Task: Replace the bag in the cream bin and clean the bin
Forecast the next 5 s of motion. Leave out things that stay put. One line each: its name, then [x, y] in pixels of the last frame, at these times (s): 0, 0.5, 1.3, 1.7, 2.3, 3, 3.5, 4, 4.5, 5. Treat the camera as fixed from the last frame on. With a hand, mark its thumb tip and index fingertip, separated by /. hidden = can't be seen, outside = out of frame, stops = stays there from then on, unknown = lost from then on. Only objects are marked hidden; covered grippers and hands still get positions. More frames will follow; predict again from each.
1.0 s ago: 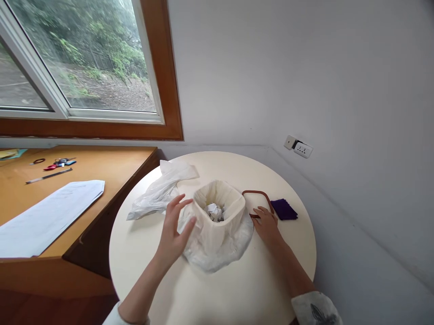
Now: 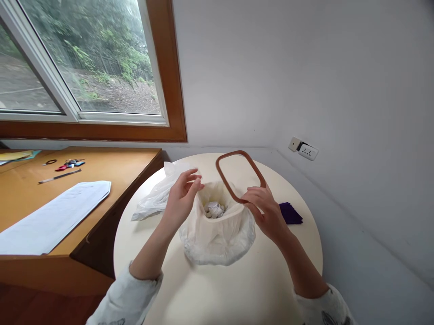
cream plastic bin: [219, 220] [219, 220] [218, 210] [218, 212] [218, 213] [218, 211] [216, 207] [215, 206] [215, 204] [213, 201]
white bin bag with crumpled paper: [218, 228] [218, 228] [214, 220] [214, 222] [214, 222] [214, 221] [213, 216] [213, 215] [212, 213] [211, 210]
brown bin rim ring: [241, 176] [217, 169] [215, 187] [215, 190] [216, 192] [216, 191] [214, 187] [213, 187] stops
left hand: [201, 180]/[200, 172] [203, 166]/[206, 161] [199, 183]/[205, 178] [199, 185]/[204, 184] [203, 186]/[206, 189] [203, 187]/[204, 192] [202, 181]/[205, 181] [202, 181]/[207, 180] [202, 181]/[207, 181] [201, 178]/[206, 175]
right hand: [248, 203]/[241, 201] [237, 184]/[231, 179] [233, 181]/[229, 186] [234, 185]/[231, 192] [234, 186]/[229, 187] [235, 187]/[231, 183] [233, 187]/[231, 177] [233, 188]/[231, 176] [233, 188]/[230, 176] [231, 182]/[229, 175]

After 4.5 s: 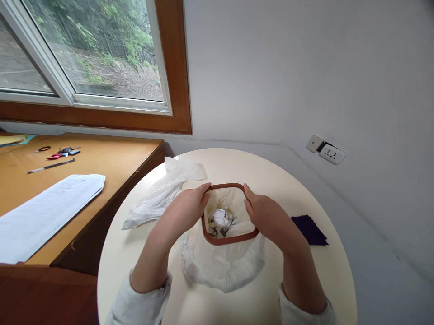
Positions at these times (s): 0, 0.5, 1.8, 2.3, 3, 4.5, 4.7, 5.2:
cream plastic bin: [228, 233] [226, 227] [223, 187] [217, 168] stops
white bin bag with crumpled paper: [224, 246] [222, 241] [219, 197] [214, 177] [218, 174] stops
brown bin rim ring: [229, 214] [227, 207] [227, 170] [219, 153] stops
purple cleaning cloth: [311, 230] [311, 230] [311, 230] [311, 230] [299, 223] [199, 211] [199, 213] [204, 218]
left hand: [210, 192]/[216, 190] [208, 186]/[214, 181] [170, 174]/[174, 169] [161, 176]/[168, 170] [158, 176]/[165, 170] [167, 185]/[164, 195] [164, 205]/[161, 214] [183, 286]/[191, 265]
right hand: [250, 202]/[245, 184] [247, 194]/[243, 182] [227, 183]/[228, 181] [219, 164]/[220, 163] [291, 219]/[293, 209] [187, 218]/[194, 201] [187, 218]/[194, 201] [204, 261]/[200, 236]

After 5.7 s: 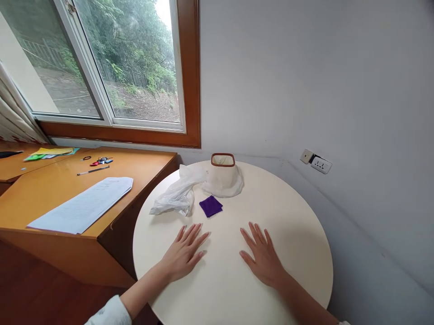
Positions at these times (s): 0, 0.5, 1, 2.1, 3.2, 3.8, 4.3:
purple cleaning cloth: [211, 206] [211, 206] [211, 206] [211, 206] [205, 200] [201, 199] [200, 198]
left hand: [201, 253]/[209, 233] [203, 253]/[208, 232] [204, 251]/[209, 233] [203, 251]/[208, 233] [215, 210]/[219, 204] [211, 207]/[215, 203] [211, 206]/[214, 202]

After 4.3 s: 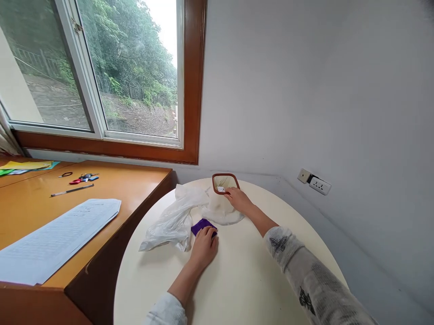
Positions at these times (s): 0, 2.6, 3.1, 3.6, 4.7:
cream plastic bin: [224, 195] [242, 247] [242, 244] stops
white bin bag with crumpled paper: [222, 204] [244, 259] [244, 257] stops
brown bin rim ring: [226, 184] [274, 214] [273, 210] [275, 211] [277, 215]
left hand: [216, 237]/[218, 232] [240, 267]/[221, 221] unknown
right hand: [226, 194]/[226, 194] [275, 225]/[270, 223] [276, 220]/[272, 214] [278, 229]/[270, 220] [277, 271]/[268, 255]

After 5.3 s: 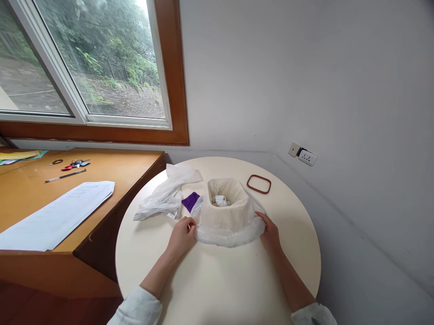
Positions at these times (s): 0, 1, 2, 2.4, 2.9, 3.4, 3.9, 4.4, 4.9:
white bin bag with crumpled paper: [228, 217] [225, 219] [224, 220] [226, 220] [222, 221] [220, 192] [222, 198] [222, 228] [226, 223]
brown bin rim ring: [258, 184] [254, 180] [218, 178] stops
left hand: [193, 226]/[196, 229] [193, 222]/[192, 228] [191, 221]/[191, 226] [195, 224]/[192, 226] [181, 232]/[176, 234] [172, 186]/[165, 185] [154, 210]/[153, 203] [162, 247]/[168, 226] [207, 283]/[223, 246]
right hand: [258, 225]/[256, 213] [255, 192]/[255, 185] [240, 188]/[236, 190] [248, 210]/[244, 209] [254, 219]/[250, 219] [266, 179]/[260, 175] [290, 203]/[284, 195] [282, 243]/[280, 235] [231, 268]/[222, 261]

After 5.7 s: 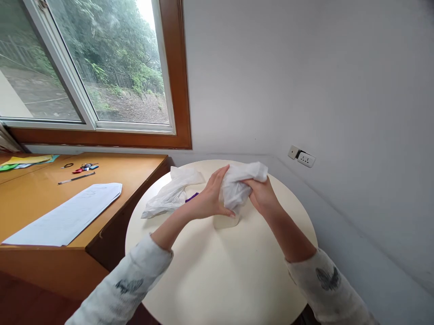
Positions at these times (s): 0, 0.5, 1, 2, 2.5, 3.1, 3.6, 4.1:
cream plastic bin: [227, 215] [227, 215] [227, 211] [220, 189] [218, 186] stops
white bin bag with crumpled paper: [236, 188] [223, 175] [220, 168] [176, 219] [178, 233] [193, 232] [202, 245] [202, 241]
left hand: [233, 216]/[231, 170] [227, 152]/[226, 156] [216, 126]/[217, 132] [174, 166]/[174, 170] [199, 180]/[204, 202] [224, 197]/[229, 227] [228, 230]/[218, 237] [216, 222]/[212, 228]
right hand: [239, 179]/[238, 174] [231, 167]/[240, 150] [222, 185]/[225, 169] [225, 193]/[225, 188] [220, 187]/[216, 185] [217, 214]/[212, 207] [249, 191]/[243, 193] [282, 202]/[284, 200]

